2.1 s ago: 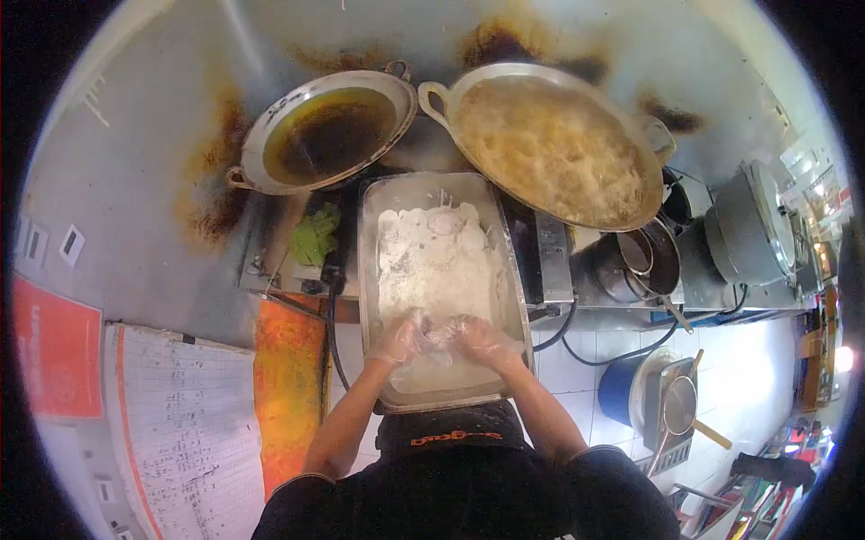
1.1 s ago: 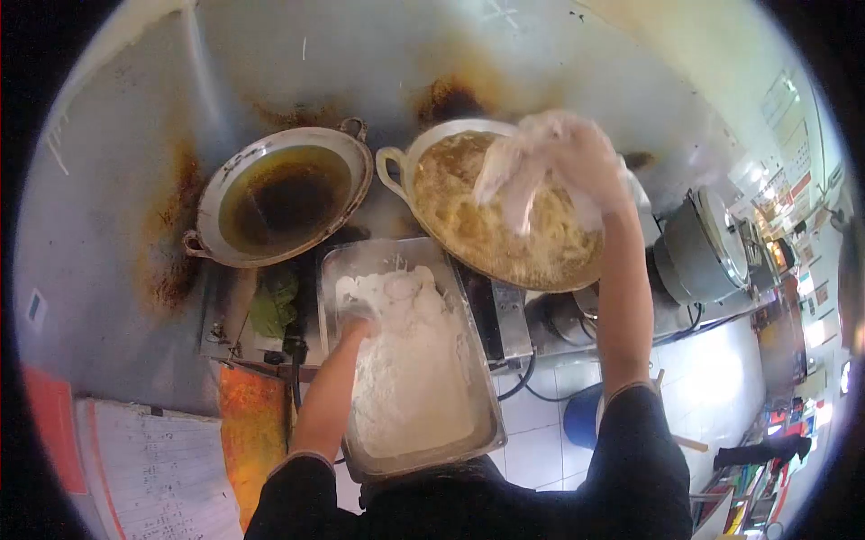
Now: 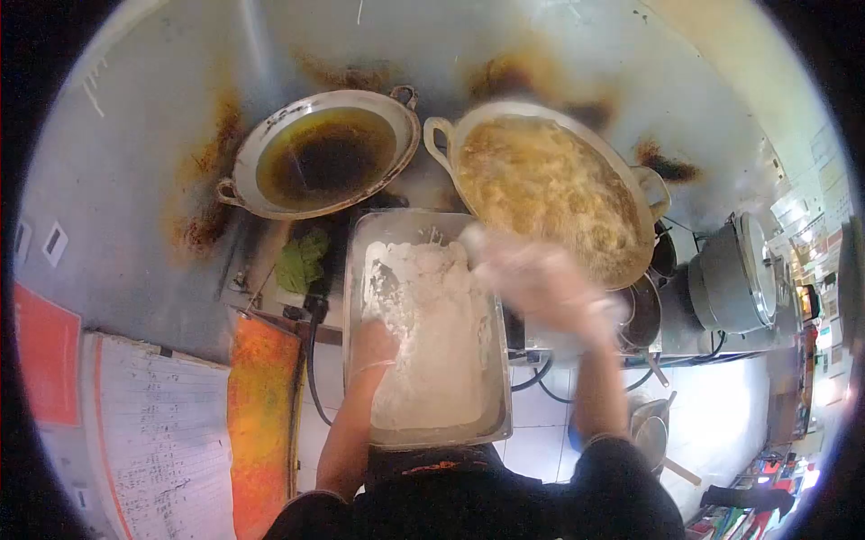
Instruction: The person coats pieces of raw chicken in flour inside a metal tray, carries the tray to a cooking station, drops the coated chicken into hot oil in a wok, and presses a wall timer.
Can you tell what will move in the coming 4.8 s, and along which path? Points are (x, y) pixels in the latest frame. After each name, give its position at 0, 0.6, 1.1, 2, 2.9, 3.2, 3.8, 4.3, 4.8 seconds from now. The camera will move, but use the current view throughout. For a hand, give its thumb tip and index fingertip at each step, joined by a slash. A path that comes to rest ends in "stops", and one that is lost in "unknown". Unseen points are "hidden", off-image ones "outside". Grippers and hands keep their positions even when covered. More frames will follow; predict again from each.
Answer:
flour-coated chicken pieces: (378, 332) (376, 365) (392, 373) (411, 359) (442, 358) (457, 360) (609, 278) (623, 184) hidden
flour-coated chicken pieces: (431, 261) (431, 261) (431, 261) (431, 261) (431, 261) (431, 261) (431, 261) (421, 265) (412, 269)
left hand: (391, 336)/(385, 336) (393, 382)/(388, 381) (394, 379)/(383, 375) (400, 374)/(389, 360) (388, 339)/(383, 332) (382, 326)/(379, 315) (415, 288)/(409, 279) (439, 267)/(426, 259) (421, 283)/(415, 273)
right hand: (495, 269)/(488, 247) (447, 342)/(452, 335) (423, 346)/(434, 330) (429, 358)/(425, 348) (453, 355)/(456, 347) (450, 358)/(458, 355) (629, 261)/(639, 247) (627, 173)/(632, 176) (655, 228)/(647, 212)

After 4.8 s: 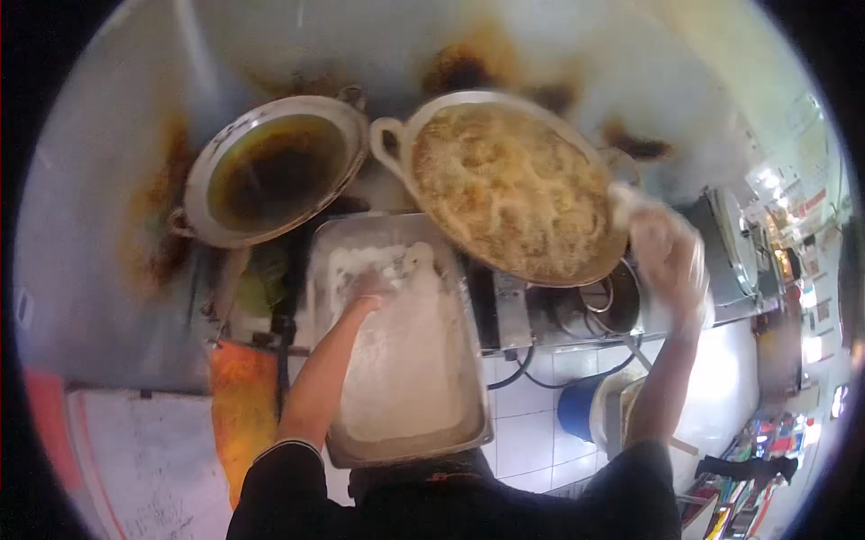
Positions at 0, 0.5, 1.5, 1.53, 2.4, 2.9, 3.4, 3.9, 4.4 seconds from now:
flour-coated chicken pieces: (376, 278) (347, 344) (392, 360) (393, 361) (416, 368) (391, 365) (417, 364) (469, 303) (455, 143)
left hand: (388, 291)/(380, 281) (357, 356)/(350, 343) (380, 374)/(367, 363) (380, 374)/(366, 364) (386, 368)/(380, 358) (388, 364)/(385, 354) (360, 379)/(341, 361) (363, 384)/(358, 374) (376, 391)/(365, 376)
right hand: (633, 226)/(623, 208) (398, 291)/(402, 284) (418, 358)/(417, 347) (420, 361)/(420, 349) (415, 377)/(412, 361) (391, 378)/(386, 364) (408, 370)/(405, 361) (483, 290)/(480, 262) (454, 121)/(462, 117)

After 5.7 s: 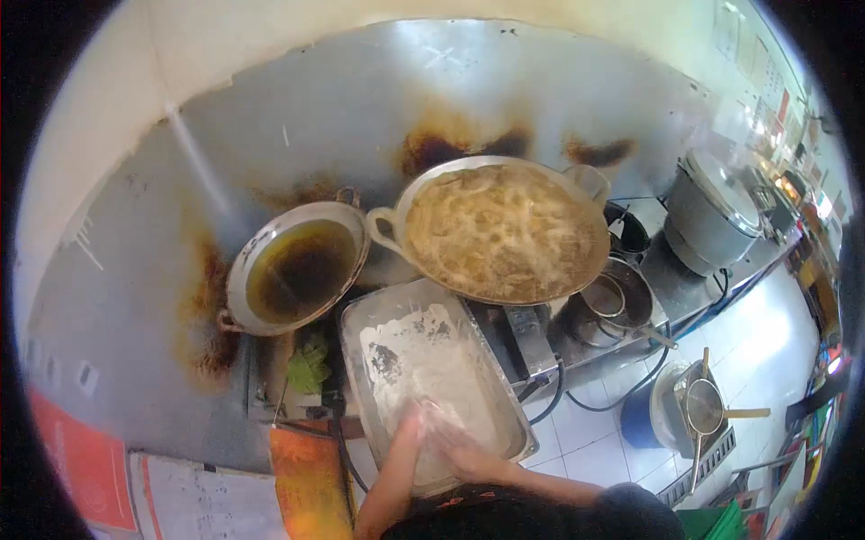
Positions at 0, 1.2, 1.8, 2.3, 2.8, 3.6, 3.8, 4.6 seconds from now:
left hand: (415, 396)/(430, 399) (446, 471)/(459, 469) (416, 493)/(415, 472) (59, 391)/(60, 396) (56, 387)/(59, 393) (59, 388)/(61, 394) (58, 386)/(61, 390) (158, 397)/(162, 398)
right hand: (440, 451)/(432, 428) (423, 467)/(422, 461) (454, 424)/(453, 418) (443, 433)/(451, 413) (480, 440)/(489, 414) (485, 449)/(490, 430) (495, 451)/(501, 434) (514, 430)/(530, 413)

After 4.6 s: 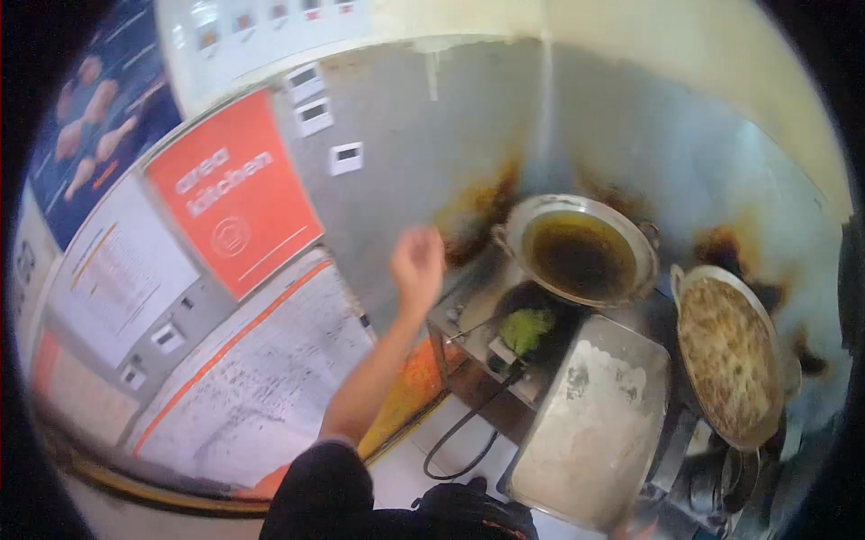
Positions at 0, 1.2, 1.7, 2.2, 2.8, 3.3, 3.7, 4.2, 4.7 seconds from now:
metal tray of flour: (592, 424) outside hidden hidden hidden hidden hidden hidden hidden
left hand: (434, 241)/(432, 245) outside unknown
right hand: (635, 507)/(653, 503) outside unknown

